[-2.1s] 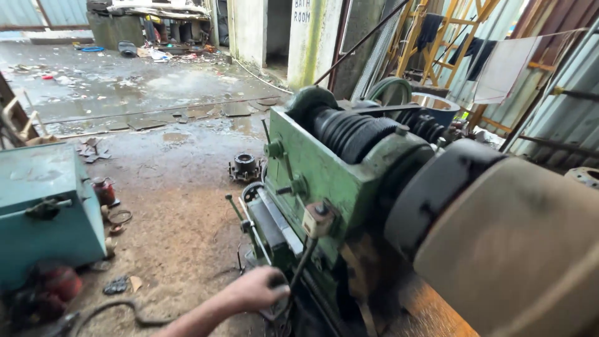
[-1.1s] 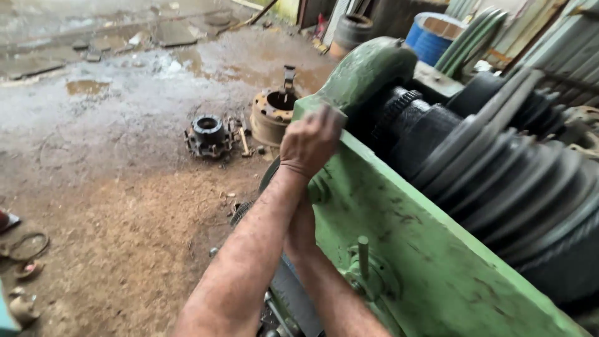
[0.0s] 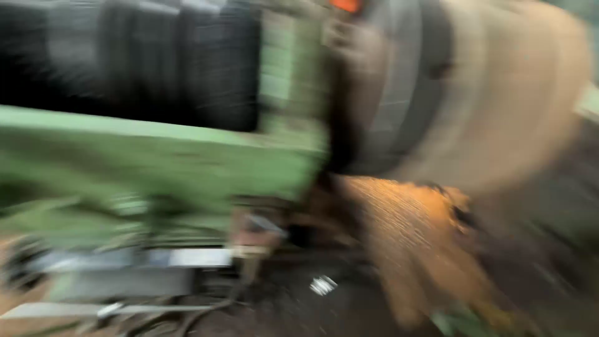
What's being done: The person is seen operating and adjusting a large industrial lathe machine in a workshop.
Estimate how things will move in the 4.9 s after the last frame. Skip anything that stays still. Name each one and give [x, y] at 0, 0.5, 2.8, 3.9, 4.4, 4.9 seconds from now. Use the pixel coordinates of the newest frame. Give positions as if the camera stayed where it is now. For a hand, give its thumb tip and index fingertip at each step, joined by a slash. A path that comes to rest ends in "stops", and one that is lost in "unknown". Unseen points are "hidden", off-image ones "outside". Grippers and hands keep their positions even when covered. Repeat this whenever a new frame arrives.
green carriage handwheel: hidden [433, 249] outside outside outside outside
right hand: [147, 334]/[145, 293] [439, 327]/[435, 320] outside unknown

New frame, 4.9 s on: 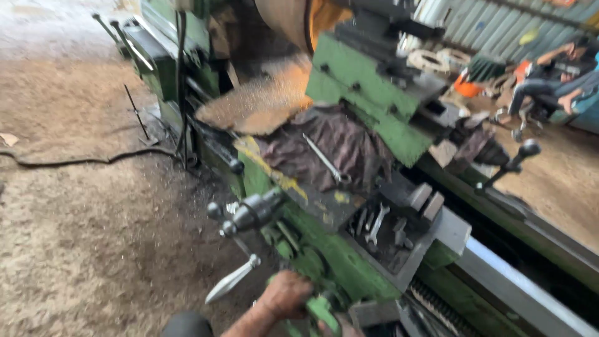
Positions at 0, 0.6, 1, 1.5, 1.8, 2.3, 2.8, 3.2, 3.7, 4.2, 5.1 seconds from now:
left hand: [303, 307]/[303, 295] [309, 295]/[310, 283] [307, 297]/[308, 282] [304, 295]/[305, 279] [304, 296]/[305, 278] [306, 300]/[306, 285] [305, 293]/[305, 278] [303, 292]/[301, 278] [301, 288]/[299, 276] [302, 287]/[298, 274] [296, 280]/[296, 269]

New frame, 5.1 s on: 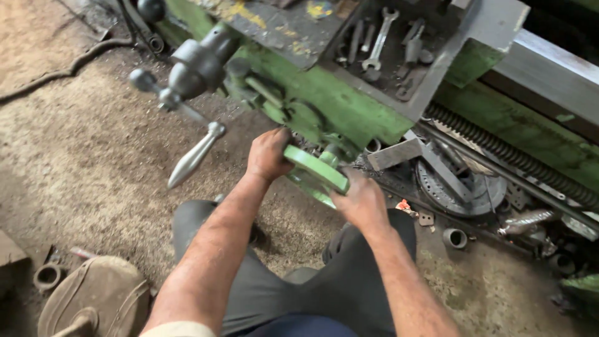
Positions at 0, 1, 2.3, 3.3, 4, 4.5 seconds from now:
left hand: [293, 153]/[289, 142] [281, 156]/[279, 152] [287, 163]/[287, 158] [288, 158]/[287, 152] [287, 162]/[284, 157] [285, 163]/[282, 157]
right hand: [331, 189]/[340, 167] [336, 192]/[347, 172] [363, 206]/[358, 180] unknown

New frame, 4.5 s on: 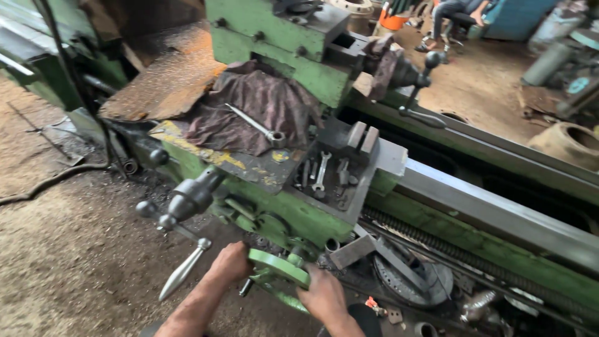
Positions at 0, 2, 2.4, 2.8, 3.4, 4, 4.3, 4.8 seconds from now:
green carriage handwheel: [276, 276] hidden hidden [258, 276] [273, 274] [280, 274] [280, 270] [281, 268]

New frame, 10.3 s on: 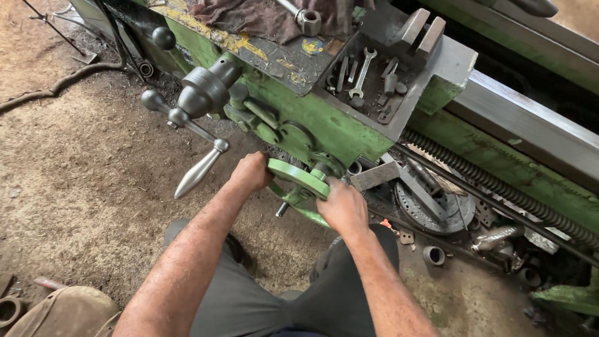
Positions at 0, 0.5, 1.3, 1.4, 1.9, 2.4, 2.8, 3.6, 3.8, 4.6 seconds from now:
green carriage handwheel: [297, 189] [298, 190] [298, 191] [298, 191] [298, 193] [299, 192] [301, 191] [301, 195] [300, 196] [306, 200]
left hand: [271, 174]/[269, 166] [270, 175]/[270, 168] [273, 174]/[273, 167] [274, 176]/[272, 169] [273, 177]/[273, 169] [279, 189]/[267, 168] [283, 182]/[271, 171] stops
right hand: [320, 199]/[327, 185] [321, 199]/[327, 183] [319, 200]/[326, 185] [319, 200]/[326, 184] [320, 200]/[327, 185] [321, 200]/[326, 184] [315, 199]/[321, 184] [323, 209]/[332, 187] [322, 211]/[330, 189] [329, 216]/[343, 203]

